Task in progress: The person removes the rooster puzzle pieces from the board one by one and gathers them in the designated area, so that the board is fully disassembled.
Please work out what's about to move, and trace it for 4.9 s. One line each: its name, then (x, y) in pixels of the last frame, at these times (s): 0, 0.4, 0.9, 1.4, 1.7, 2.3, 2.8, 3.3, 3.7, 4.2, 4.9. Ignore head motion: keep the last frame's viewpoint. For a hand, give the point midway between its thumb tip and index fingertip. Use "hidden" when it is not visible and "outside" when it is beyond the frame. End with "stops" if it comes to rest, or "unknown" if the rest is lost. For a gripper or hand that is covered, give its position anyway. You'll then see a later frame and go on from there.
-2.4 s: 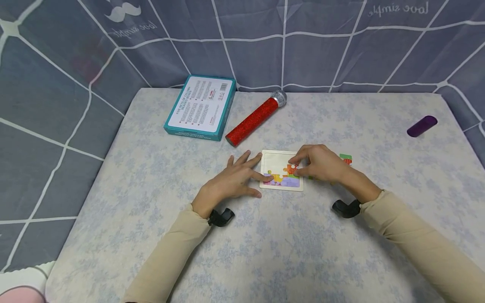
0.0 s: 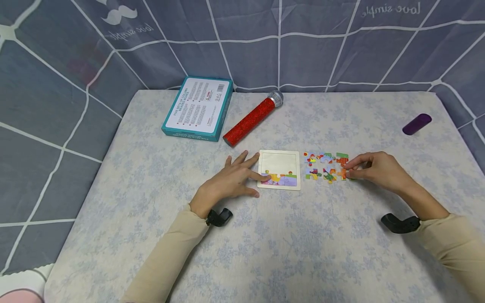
pink and lavender corner puzzle piece: (265, 181) (265, 181) (265, 181) (265, 181) (266, 179) (265, 179) (266, 179) (283, 182) (312, 193) stops
right hand: (343, 172) (341, 166) (277, 176) (270, 179) (269, 180) (270, 180) (270, 178) (288, 181) (315, 190) (316, 191) (312, 185)

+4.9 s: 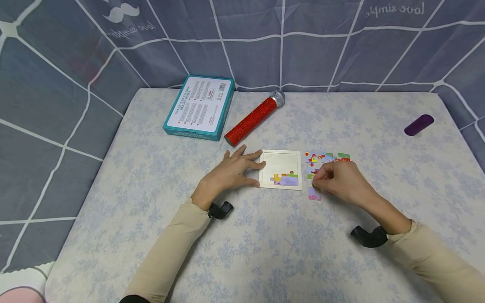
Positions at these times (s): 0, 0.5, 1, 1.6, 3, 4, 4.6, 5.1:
yellow and lavender puzzle piece: (278, 179) (278, 179) (278, 179) (278, 179) (328, 191) (332, 194) stops
right hand: (314, 185) (287, 179) (283, 180) (284, 181) (333, 187) (333, 184) (294, 175) (292, 175)

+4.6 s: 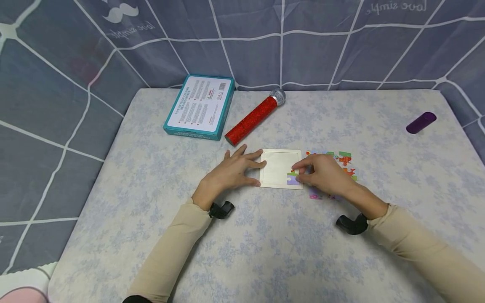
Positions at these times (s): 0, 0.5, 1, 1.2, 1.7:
lavender and green corner puzzle piece: (293, 179) (293, 180) (303, 176) (327, 182) hidden
right hand: (294, 174) (293, 175) (305, 171) (327, 174) unknown

